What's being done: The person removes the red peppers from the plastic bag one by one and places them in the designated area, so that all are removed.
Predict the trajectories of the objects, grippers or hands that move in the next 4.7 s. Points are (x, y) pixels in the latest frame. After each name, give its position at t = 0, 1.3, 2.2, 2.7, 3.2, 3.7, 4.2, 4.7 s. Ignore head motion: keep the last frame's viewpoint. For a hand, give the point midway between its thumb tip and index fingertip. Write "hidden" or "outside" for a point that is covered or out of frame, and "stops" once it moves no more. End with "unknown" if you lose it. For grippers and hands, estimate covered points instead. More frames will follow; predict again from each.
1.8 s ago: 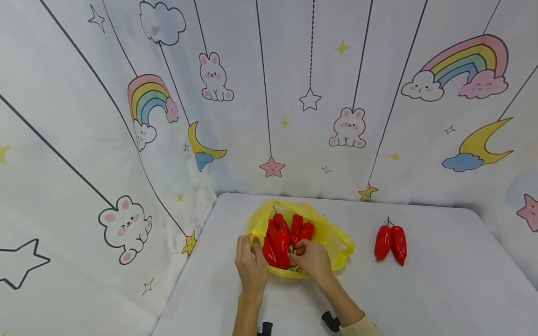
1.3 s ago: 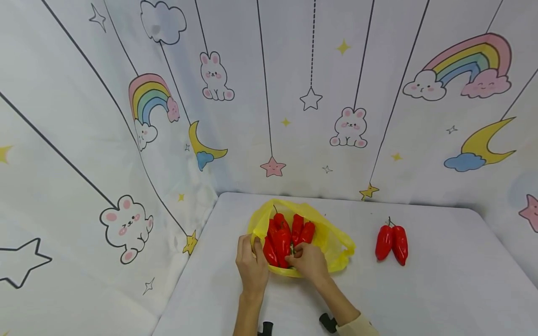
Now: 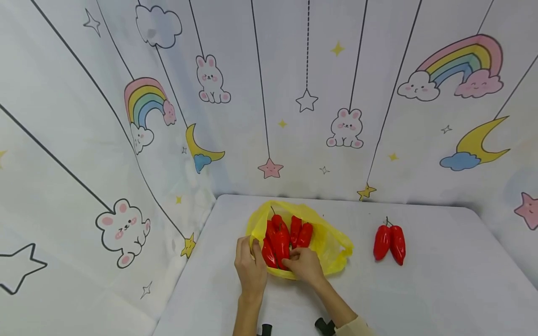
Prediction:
red pepper: (282, 248) (288, 248) (294, 249) (299, 250) (307, 250) (319, 246) (329, 242) (341, 239)
right hand: (287, 261) (294, 259) (300, 259) (303, 261) (313, 260) (323, 255) (334, 251) (346, 247)

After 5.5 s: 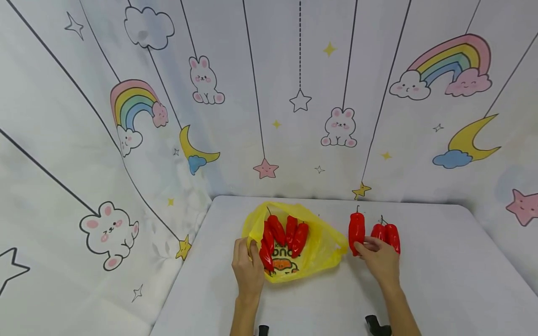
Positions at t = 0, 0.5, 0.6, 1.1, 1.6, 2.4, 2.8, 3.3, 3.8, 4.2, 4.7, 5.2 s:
red pepper: (356, 233) (363, 237) (362, 237) (366, 240) stops
right hand: (362, 243) (368, 247) (368, 248) (373, 249) (376, 253) (377, 249) (373, 242) (356, 233) (330, 239) (315, 242) (307, 246) (305, 245)

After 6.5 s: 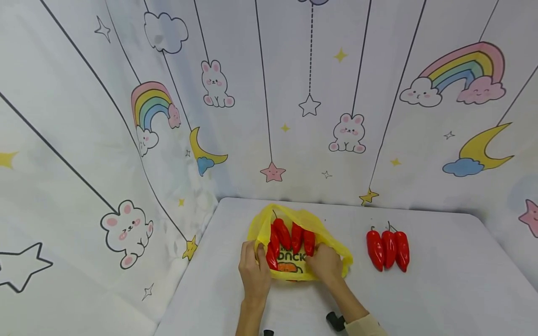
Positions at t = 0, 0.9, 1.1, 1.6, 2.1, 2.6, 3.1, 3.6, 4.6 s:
red pepper: (308, 242) (310, 239) (311, 238) (315, 240) (318, 241) (321, 243) (325, 246) (333, 245) (360, 239)
right hand: (313, 258) (316, 255) (317, 255) (322, 256) (328, 258) (330, 262) (335, 266) (345, 267) (369, 256)

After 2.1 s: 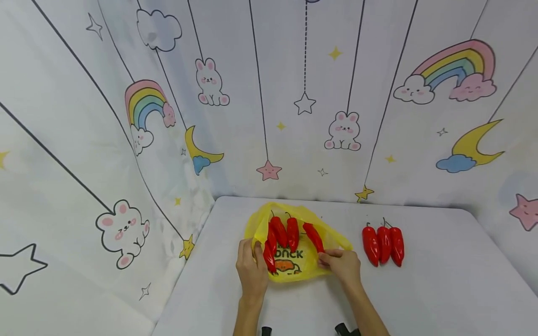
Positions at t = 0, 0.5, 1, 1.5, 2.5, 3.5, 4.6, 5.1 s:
red pepper: (314, 238) (317, 240) (321, 243) (329, 242) (356, 236) (361, 243) (361, 244) (350, 245)
right hand: (324, 254) (327, 259) (331, 263) (341, 263) (365, 252) (367, 259) stops

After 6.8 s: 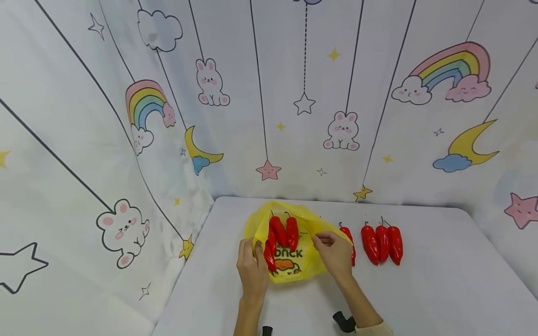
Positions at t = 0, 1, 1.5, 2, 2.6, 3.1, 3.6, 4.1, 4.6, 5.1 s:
red pepper: (293, 233) (293, 233) (293, 232) (292, 232) (294, 233) (294, 234) (296, 236) (299, 240) (303, 242) (307, 246)
right hand: (316, 238) (303, 240) (299, 239) (296, 242) (297, 241) (298, 242) (300, 245) (304, 249) (307, 252) (312, 255)

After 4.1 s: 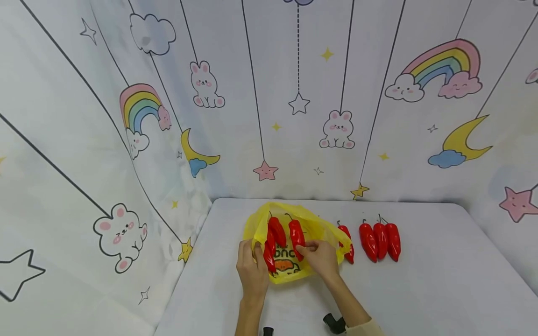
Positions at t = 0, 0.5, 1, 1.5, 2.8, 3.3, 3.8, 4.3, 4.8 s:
red pepper: (297, 239) (301, 242) (304, 245) (309, 250) (338, 253) (356, 254) (375, 257) (385, 261) (393, 266)
right hand: (302, 248) (306, 251) (310, 254) (315, 258) (345, 265) (363, 265) (382, 269) (393, 271) (400, 276)

